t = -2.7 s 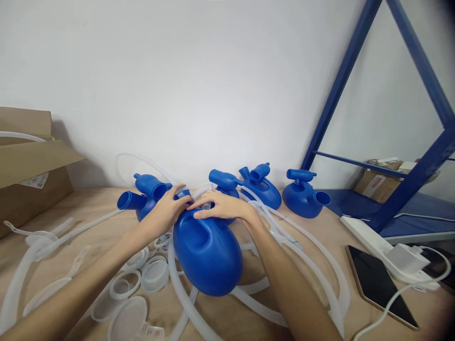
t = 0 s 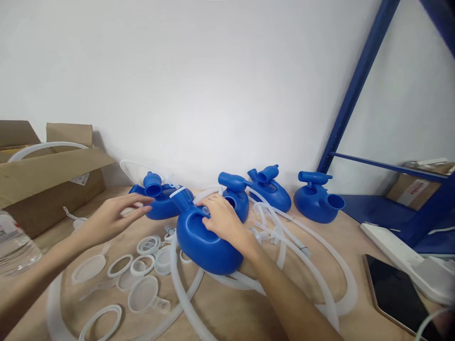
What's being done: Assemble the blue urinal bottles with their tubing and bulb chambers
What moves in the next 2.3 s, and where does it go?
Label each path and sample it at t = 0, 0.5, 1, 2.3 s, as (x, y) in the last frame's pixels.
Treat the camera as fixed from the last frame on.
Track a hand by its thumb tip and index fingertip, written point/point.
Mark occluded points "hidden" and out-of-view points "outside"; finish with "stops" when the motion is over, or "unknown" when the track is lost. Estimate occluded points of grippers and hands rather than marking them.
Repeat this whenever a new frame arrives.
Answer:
blue urinal bottle: (208, 241) (203, 241) (191, 252) (208, 241)
translucent cap with strap: (178, 192) (159, 204) (141, 204) (156, 194)
left hand: (150, 207)/(154, 202) (169, 208)/(140, 213) (158, 208)/(124, 210) (162, 197)/(159, 205)
right hand: (204, 217)/(196, 205) (208, 215)/(186, 212) (202, 219)/(177, 216) (213, 211)/(194, 208)

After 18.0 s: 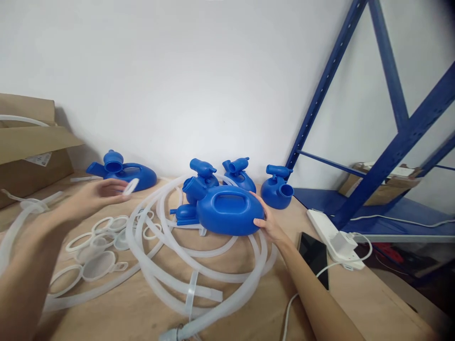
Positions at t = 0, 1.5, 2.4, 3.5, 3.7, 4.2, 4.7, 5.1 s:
blue urinal bottle: (229, 210) (234, 217) (235, 218) (235, 229) stops
blue bulb chamber with handle: (185, 215) (185, 215) hidden (195, 209) (190, 193) (190, 181) (195, 176) (197, 179)
white sealing ring: (131, 187) (194, 196) (213, 191) (199, 204) stops
left hand: (136, 192)/(130, 188) (195, 209)/(202, 188) (216, 194)/(222, 186) (191, 218)/(191, 213) (186, 198)/(182, 197) (167, 196)/(175, 190) (129, 219)/(121, 219) (129, 200)/(133, 191)
right hand: (253, 219)/(249, 191) (265, 213)/(254, 195) (275, 215)/(261, 193) (192, 206)/(187, 195) (196, 197)/(196, 173) (186, 209)/(189, 169) (191, 195)/(200, 165) (198, 197)/(199, 165)

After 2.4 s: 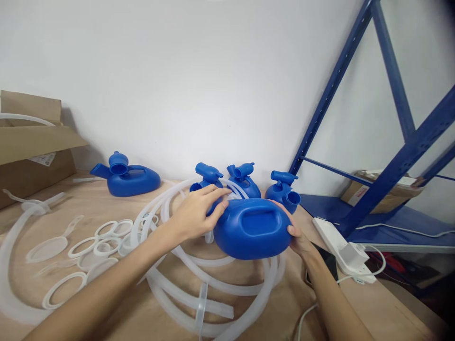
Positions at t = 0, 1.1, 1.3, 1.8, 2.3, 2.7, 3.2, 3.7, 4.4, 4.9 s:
blue urinal bottle: (252, 228) (252, 241) stops
blue bulb chamber with handle: hidden (201, 215) (198, 199) (200, 187) (205, 182) (207, 185) (214, 189) (220, 189) (230, 191) (238, 194)
white sealing ring: (225, 199) (211, 211) stops
white sealing ring: hidden hidden hidden hidden hidden (125, 201) (193, 179) (199, 183) (210, 185) (219, 188)
left hand: (228, 202)/(233, 193) (196, 224)/(197, 218) (194, 204)/(189, 202) (177, 203)/(184, 196) (133, 223)/(125, 223) (134, 204)/(139, 195) (194, 184)/(195, 168) (203, 188)/(205, 170) (211, 197)/(214, 173) (198, 253)/(198, 240)
right hand: (286, 225)/(268, 201) (202, 213)/(196, 201) (206, 204)/(206, 179) (198, 217)/(199, 175) (202, 202)/(210, 170) (209, 204)/(210, 171) (216, 207)/(213, 173) (218, 202)/(217, 176) (235, 195)/(228, 177) (239, 187)/(237, 185)

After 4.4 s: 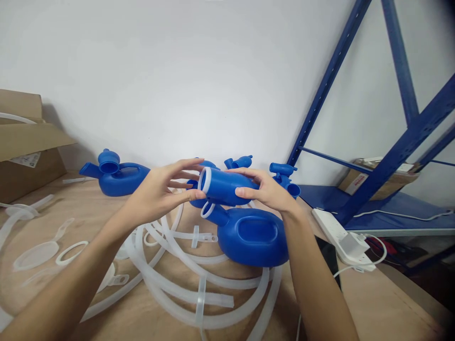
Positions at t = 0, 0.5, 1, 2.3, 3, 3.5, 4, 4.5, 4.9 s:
blue bulb chamber with handle: (226, 187) (235, 189) (234, 192) (241, 190) stops
translucent cap with strap: (196, 237) (200, 235) (185, 206) (208, 208) (206, 208) (211, 206) (209, 208) (206, 210) (204, 211)
white sealing ring: (205, 181) (215, 183) (216, 186) (228, 180) (225, 178) (229, 175) stops
left hand: (205, 193)/(208, 167) (197, 250)/(197, 236) (184, 210)/(186, 205) (220, 215)/(218, 197) (216, 212)/(213, 200) (221, 216)/(227, 211) (220, 212)/(219, 214) (216, 213)/(216, 213) (210, 223)/(220, 197)
right hand: (232, 191)/(223, 172) (236, 181)/(234, 179) (235, 189)/(234, 181) (244, 189)/(245, 185) (240, 186)/(240, 185) stops

